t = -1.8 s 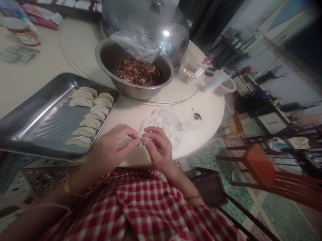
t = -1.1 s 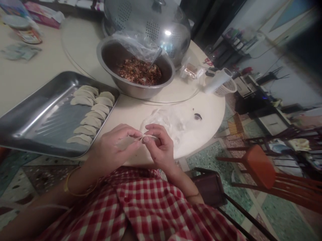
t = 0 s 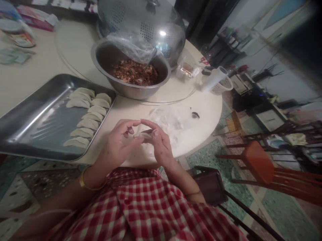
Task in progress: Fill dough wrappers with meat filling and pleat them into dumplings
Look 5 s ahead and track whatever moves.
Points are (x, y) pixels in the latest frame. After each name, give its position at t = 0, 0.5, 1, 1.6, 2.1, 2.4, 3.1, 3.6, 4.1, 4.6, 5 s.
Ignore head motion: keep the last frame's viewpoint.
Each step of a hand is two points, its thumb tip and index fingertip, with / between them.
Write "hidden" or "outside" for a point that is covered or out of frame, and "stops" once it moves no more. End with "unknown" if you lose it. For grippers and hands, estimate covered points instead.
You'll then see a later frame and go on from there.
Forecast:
crescent-shaped dumpling: (142, 137) (152, 135) (151, 130) (155, 132) (158, 135) (158, 136) (156, 136) (157, 134) (158, 134) (158, 136) (162, 138)
left hand: (140, 136)/(138, 124) (146, 129)/(148, 129) (151, 128)/(149, 126) (152, 133)/(150, 133) (155, 134)/(151, 133) (156, 138)/(152, 137) (157, 138)/(153, 135) (157, 138)/(153, 133) (158, 137)/(154, 134) (159, 138)/(156, 135) (159, 139)/(157, 138)
right hand: (152, 131)/(141, 122) (163, 126)/(150, 113) (160, 134)/(158, 128) (164, 134)/(162, 131) (172, 139)/(167, 136) (168, 143)/(161, 140) (166, 142)/(160, 138) (167, 142)/(164, 138) (164, 142)/(163, 139) (163, 143)/(162, 141) (172, 140)/(171, 135)

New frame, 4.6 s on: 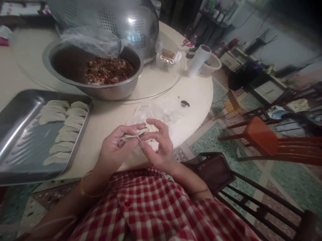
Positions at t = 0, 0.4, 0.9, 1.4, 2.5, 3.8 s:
crescent-shaped dumpling: (135, 136) (141, 137) (139, 135) (136, 136) (134, 137) (142, 135)
right hand: (142, 143)/(140, 141) (151, 138)/(148, 133) (149, 132)/(147, 133) (146, 132)/(144, 132) (144, 138)/(141, 139) (149, 131)/(149, 133)

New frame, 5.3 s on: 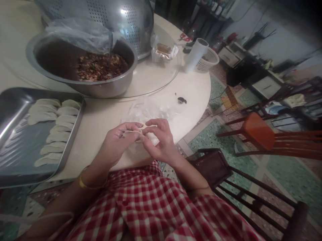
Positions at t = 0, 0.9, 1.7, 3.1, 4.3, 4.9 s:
crescent-shaped dumpling: (137, 134) (135, 134) (135, 134) (155, 149) (158, 149) (158, 150)
left hand: (140, 133)/(138, 133) (140, 132)/(139, 123) (137, 130)/(136, 121) (152, 151)/(159, 148) (161, 152)/(163, 149) (159, 150)/(159, 149)
right hand: (143, 136)/(142, 135) (143, 132)/(140, 129) (145, 136)/(139, 129) (163, 127)/(143, 119) (162, 129)/(152, 122) (161, 130)/(151, 122)

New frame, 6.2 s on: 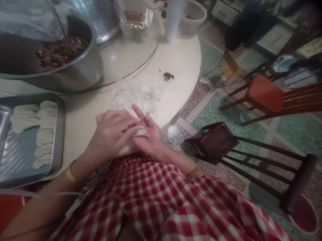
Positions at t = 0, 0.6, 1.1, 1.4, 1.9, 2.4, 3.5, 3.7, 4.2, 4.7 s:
crescent-shaped dumpling: (141, 132) (138, 131) (140, 131) (141, 130) (141, 129) (141, 131) (137, 129) (137, 127) (136, 127) (134, 128)
left hand: (137, 129)/(141, 126) (142, 132)/(143, 124) (134, 128)/(136, 129) (133, 128)/(135, 125) (130, 131)/(132, 127) (132, 128)/(133, 129) (127, 129)/(124, 136) (124, 130)/(122, 136) (122, 130)/(121, 135) (125, 126)/(123, 130)
right hand: (143, 114)/(131, 105) (146, 112)/(132, 103) (148, 110)/(132, 104) (149, 112)/(135, 104) (150, 111)/(137, 103) (149, 112)/(137, 104) (150, 108)/(135, 100) (150, 107)/(135, 99) (149, 107)/(134, 98) (147, 108)/(133, 100)

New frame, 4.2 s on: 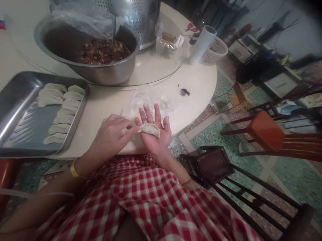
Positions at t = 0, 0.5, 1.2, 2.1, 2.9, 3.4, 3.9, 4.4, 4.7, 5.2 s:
crescent-shaped dumpling: (150, 130) (149, 130) (148, 130) (150, 134) (147, 131) (145, 130) (146, 128) (144, 129) (139, 131) (114, 133)
left hand: (139, 129)/(135, 133) (143, 126)/(138, 129) (142, 126)/(142, 127) (152, 131)/(153, 132) (153, 139)/(154, 139) (136, 125)/(135, 126) (136, 126)/(135, 128) (136, 129)/(133, 128) (132, 127)/(131, 131) (107, 130)/(115, 129)
right hand: (167, 115)/(156, 104) (164, 115)/(154, 105) (161, 115)/(150, 105) (156, 116)/(144, 105) (158, 115)/(145, 107) (164, 114)/(151, 105) (165, 113)/(152, 103) (163, 113)/(150, 103) (156, 113)/(142, 104) (126, 109)/(108, 102)

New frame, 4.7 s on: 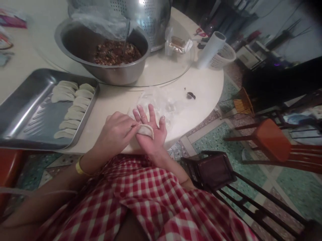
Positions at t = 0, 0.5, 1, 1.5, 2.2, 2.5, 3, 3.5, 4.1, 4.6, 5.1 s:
crescent-shaped dumpling: (145, 131) (121, 132) (75, 126) (36, 109) (59, 107) (59, 106) (53, 107) stops
left hand: (140, 127)/(137, 131) (116, 128)/(123, 127) (65, 120)/(82, 121) (32, 103)/(48, 106) (59, 104)/(67, 107) (58, 102)/(67, 104) (47, 109)/(46, 114) (46, 111)/(44, 115) (16, 91)/(26, 94) (140, 121)/(142, 118) (145, 118)/(145, 118)
right hand: (162, 114)/(149, 105) (135, 109)/(118, 101) (94, 101)/(71, 95) (120, 92)/(103, 87) (131, 90)/(115, 84) (131, 90)/(115, 84) (131, 91)/(116, 85) (129, 91)/(114, 86) (157, 100)/(149, 90) (160, 124)/(159, 119) (154, 120)/(153, 116)

